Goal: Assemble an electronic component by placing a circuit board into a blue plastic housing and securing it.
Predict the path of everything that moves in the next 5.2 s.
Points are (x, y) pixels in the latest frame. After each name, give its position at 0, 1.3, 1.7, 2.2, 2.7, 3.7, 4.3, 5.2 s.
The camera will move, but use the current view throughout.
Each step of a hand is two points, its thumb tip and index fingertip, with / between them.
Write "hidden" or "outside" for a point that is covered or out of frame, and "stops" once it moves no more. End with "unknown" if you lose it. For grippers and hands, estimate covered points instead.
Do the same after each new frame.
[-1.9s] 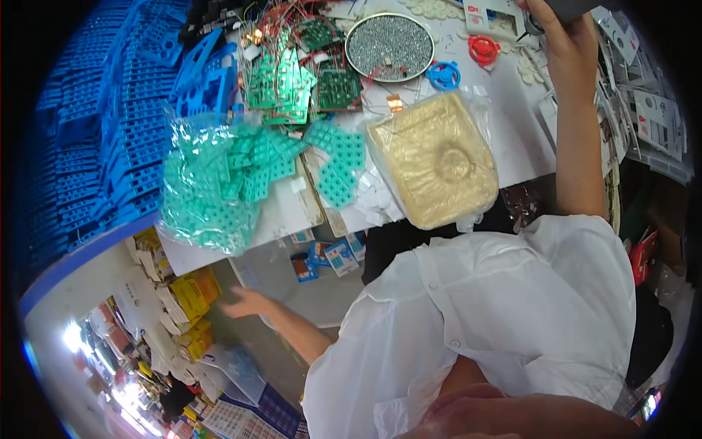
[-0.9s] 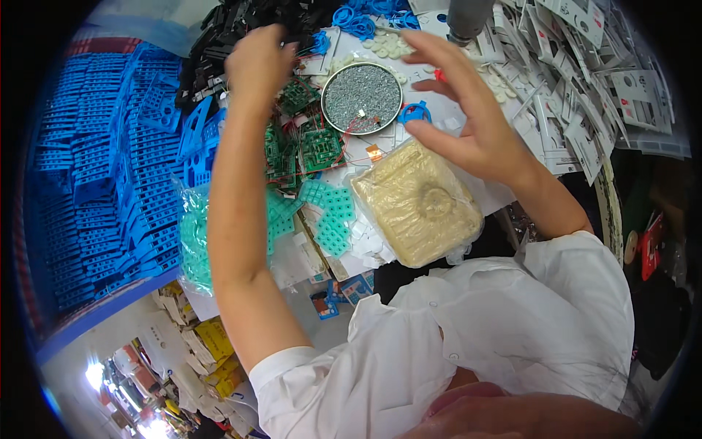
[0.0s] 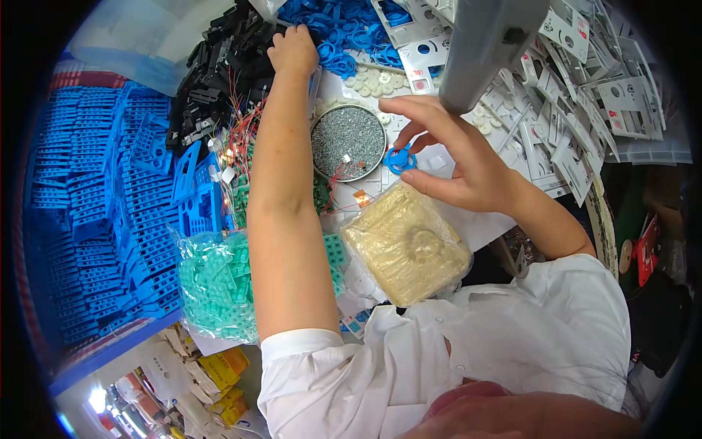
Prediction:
blue plastic housing panel: hidden hidden hidden hidden hidden hidden (125, 163) (379, 256)
blue wheel knob: hidden (405, 251) (423, 257) (424, 238) stops
left hand: (303, 44)/(301, 30) (396, 227)/(396, 220) (419, 271)/(411, 257) (425, 277)/(424, 251) (423, 277)/(423, 252) (197, 203)/(186, 199) (110, 201)/(110, 195) (380, 312)/(340, 282)
right hand: (414, 173)/(385, 107) (427, 259)/(418, 249) (429, 247)/(429, 234) (428, 228)/(434, 221) (486, 119)/(485, 109) (496, 151)/(483, 123) (508, 158)/(500, 129) (549, 108)/(543, 81)

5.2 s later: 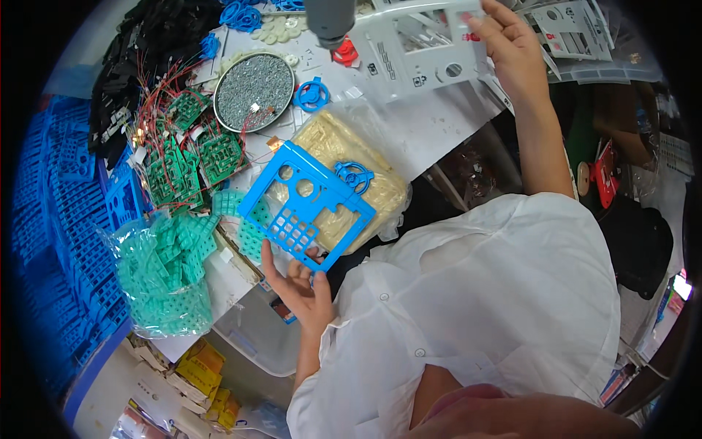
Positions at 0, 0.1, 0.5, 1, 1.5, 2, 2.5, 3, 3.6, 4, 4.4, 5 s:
blue plastic housing panel: (306, 206) (305, 211) (307, 206) (303, 209) (296, 203) (289, 220) (284, 221) (280, 206) (269, 206) (283, 218) (323, 243) (333, 188)
white printed faceplate: (428, 46) (432, 45) (404, 192) (318, 218) (293, 227) (291, 251) (288, 248) (275, 229) (269, 230) (295, 242) (302, 271) (311, 161)
white printed faceplate: (378, 60) (380, 58) (408, 91) stops
left hand: (320, 268)/(270, 244) (308, 262)/(263, 239) (282, 245)/(257, 221) (304, 237)/(255, 218) (277, 258)/(245, 233) (283, 272)/(247, 250) (267, 291)/(235, 270) (247, 267)/(226, 242) (246, 274)/(219, 252) (280, 285)/(247, 264) (216, 283)/(234, 222) (312, 225)/(282, 193)
right hand: (474, 23)/(466, 1) (477, 21)/(467, 2) (390, 134)/(355, 126) (257, 201)/(237, 198) (337, 230)/(303, 160) (327, 253)/(289, 196) (328, 242)/(287, 190) (352, 257)/(292, 175) (345, 244)/(296, 167) (329, 222)/(302, 198) (366, 197)/(351, 175) (378, 189)/(350, 137)

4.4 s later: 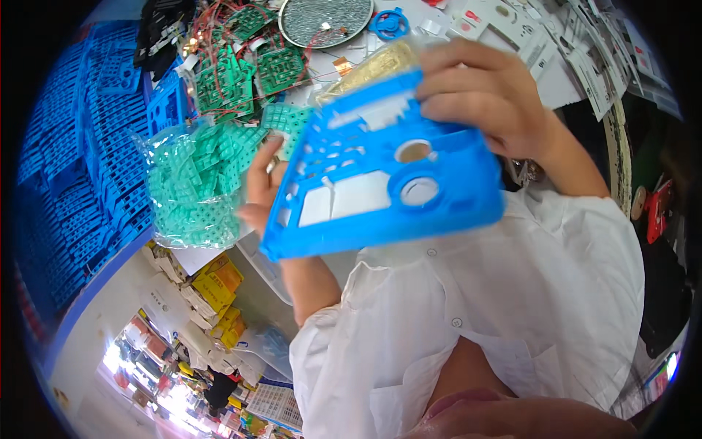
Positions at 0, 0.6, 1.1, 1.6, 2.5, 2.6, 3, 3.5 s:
blue plastic housing panel: (378, 170) (399, 118) (393, 113) stops
white printed faceplate: (349, 195) (378, 89) (372, 88) (375, 88) (373, 94) stops
left hand: (251, 192)/(284, 134) (367, 154)/(341, 114) (369, 150)/(347, 114) (374, 150)/(353, 111) (405, 162)/(405, 133) (404, 161)/(405, 132) stops
right hand: (436, 132)/(427, 104) (446, 133)/(426, 72) (438, 130)/(422, 82) (438, 131)/(420, 85) outside outside outside (452, 4)/outside

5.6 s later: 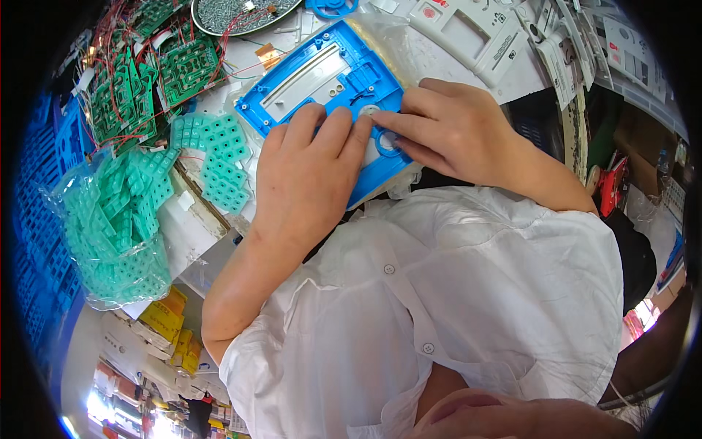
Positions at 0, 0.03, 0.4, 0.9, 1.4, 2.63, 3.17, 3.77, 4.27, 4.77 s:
blue plastic housing panel: (327, 110) (327, 109) (333, 108) (333, 112) (345, 128) (331, 109) (328, 112) (334, 120) stops
white printed faceplate: (307, 83) (307, 83) (305, 81) (305, 78) (305, 82) (304, 83) (306, 87) (282, 101) (282, 101) hidden
small white plastic disc: (370, 114) (369, 114) (372, 114) (375, 114) (386, 126) (368, 120) stops
gray electric screwdriver: hidden hidden hidden hidden hidden (609, 91) (540, 101) outside hidden hidden
green rubber keypad: (225, 185) (225, 185) (225, 185) (225, 185) (225, 185) (225, 185) (225, 185) (218, 183) (221, 191) (289, 196)
left hand: (346, 156)/(366, 120) (345, 155)/(365, 119) (346, 148)/(358, 118) (346, 146)/(354, 118) outside (387, 137)/(374, 120) (382, 150)/(370, 132) (238, 201)/(218, 198) (215, 217)/(217, 193) (259, 169)/(224, 140)
right hand: (406, 137)/(390, 119) (404, 140)/(387, 120) (405, 161)/(385, 131) (398, 152)/(386, 128) unknown

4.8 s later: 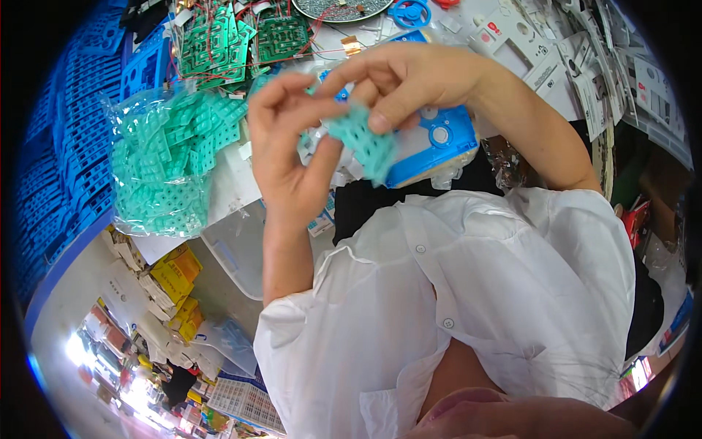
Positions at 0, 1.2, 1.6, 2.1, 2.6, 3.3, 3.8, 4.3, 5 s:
blue plastic housing panel: (417, 126) (391, 105) (395, 107) (393, 105) (387, 105) (404, 101) stops
green rubber keypad: (363, 143) hidden (361, 110) (373, 113) (371, 110) (382, 120) stops
brown-backed circuit board with wires: hidden hidden hidden hidden (140, 54) (336, 102) (295, 88) (304, 94) (277, 96)
left hand: (336, 125)/(320, 90) (367, 160)/(374, 146) (344, 145)/(347, 127) (226, 72)/(207, 71) (124, 78)/(120, 77) (312, 124)/(298, 91) (278, 107)/(292, 86) (289, 115)/(291, 88) (254, 124)/(268, 94)
right hand: (366, 129)/(324, 113) (408, 178)/(368, 121) (408, 195)/(368, 125) (406, 178)/(376, 122) (403, 143)/(382, 122) (353, 77)/(344, 79) (381, 64)/(360, 87) (368, 70)/(363, 75) (371, 148)/(363, 137)

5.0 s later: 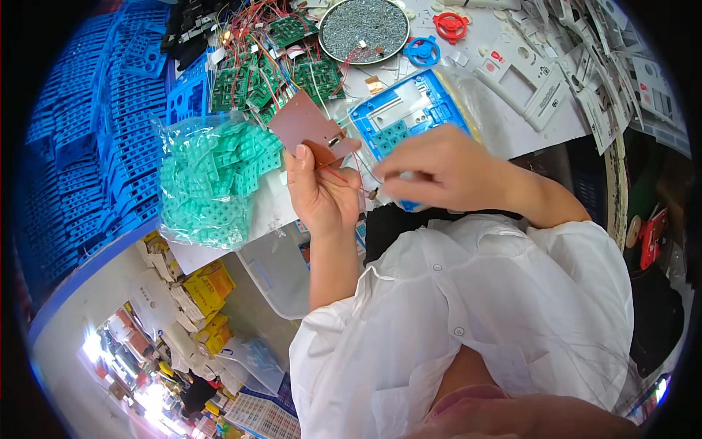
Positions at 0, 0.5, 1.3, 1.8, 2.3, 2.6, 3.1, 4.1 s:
brown-backed circuit board with wires: (311, 132) (325, 135) (326, 139) (393, 168) (419, 184) (408, 150) (404, 144) (399, 142)
left hand: (293, 154)/(304, 129) (303, 158)/(319, 125) (324, 167)/(316, 133) (373, 176)/(387, 158) (412, 211)/(410, 184) (406, 226)/(396, 182) (431, 256)/(429, 198) (386, 186)/(388, 160)
right hand: (389, 176)/(383, 167) (372, 151)/(360, 139) (371, 179)/(348, 128) (460, 200)/(460, 193) (440, 181)/(428, 175) (427, 150)/(423, 139) (418, 134)/(434, 126) (413, 133)/(415, 117)

